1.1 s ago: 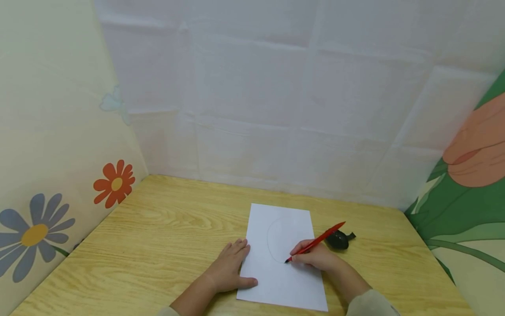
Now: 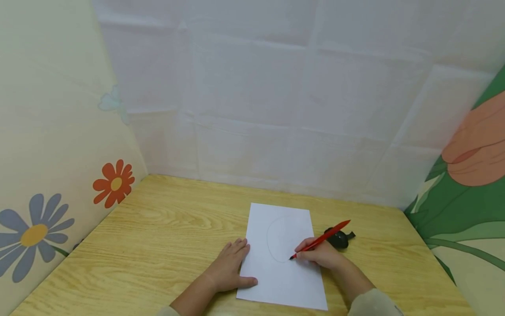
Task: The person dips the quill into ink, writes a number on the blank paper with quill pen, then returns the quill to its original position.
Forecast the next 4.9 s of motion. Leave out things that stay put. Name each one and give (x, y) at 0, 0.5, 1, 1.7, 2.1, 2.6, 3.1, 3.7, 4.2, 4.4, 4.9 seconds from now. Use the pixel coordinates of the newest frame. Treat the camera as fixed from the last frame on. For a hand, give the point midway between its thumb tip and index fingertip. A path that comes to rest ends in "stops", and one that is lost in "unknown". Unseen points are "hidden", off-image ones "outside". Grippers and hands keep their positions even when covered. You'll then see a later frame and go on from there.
red quill pen: (321, 239) (323, 237) (323, 236) (322, 234) (322, 232) (321, 231) (320, 229) (319, 228) (317, 227) stops
right hand: (287, 254) (288, 252) (289, 250) (288, 246) (288, 244) (287, 242) (286, 239) (285, 238) (283, 236) stops

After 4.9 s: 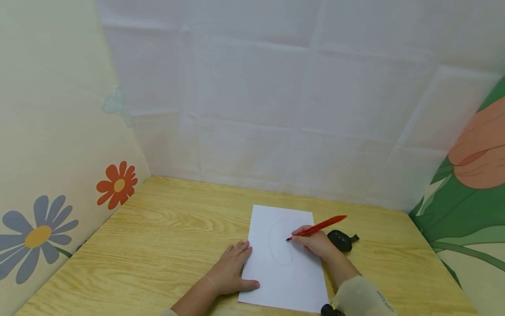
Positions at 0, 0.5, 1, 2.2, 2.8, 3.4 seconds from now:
red quill pen: (317, 227) (316, 226) (315, 226) (312, 225) (310, 225) (307, 225)

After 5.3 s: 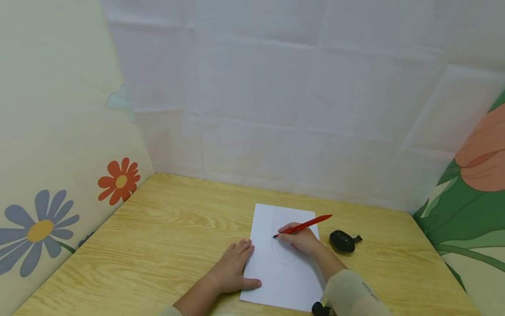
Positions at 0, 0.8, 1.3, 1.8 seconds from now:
red quill pen: (304, 226) (307, 225) (318, 229) (329, 233)
right hand: (270, 234) (271, 232) (280, 231) (290, 232)

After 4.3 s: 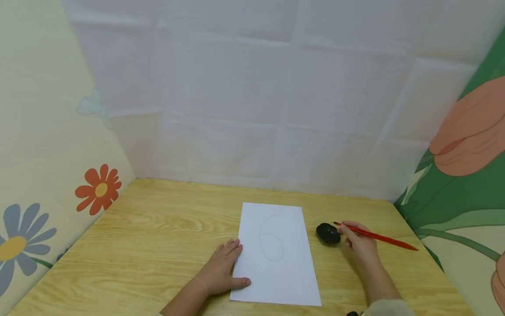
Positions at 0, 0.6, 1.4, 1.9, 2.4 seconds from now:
red quill pen: (375, 236) (371, 243) (358, 248) (344, 247) hidden

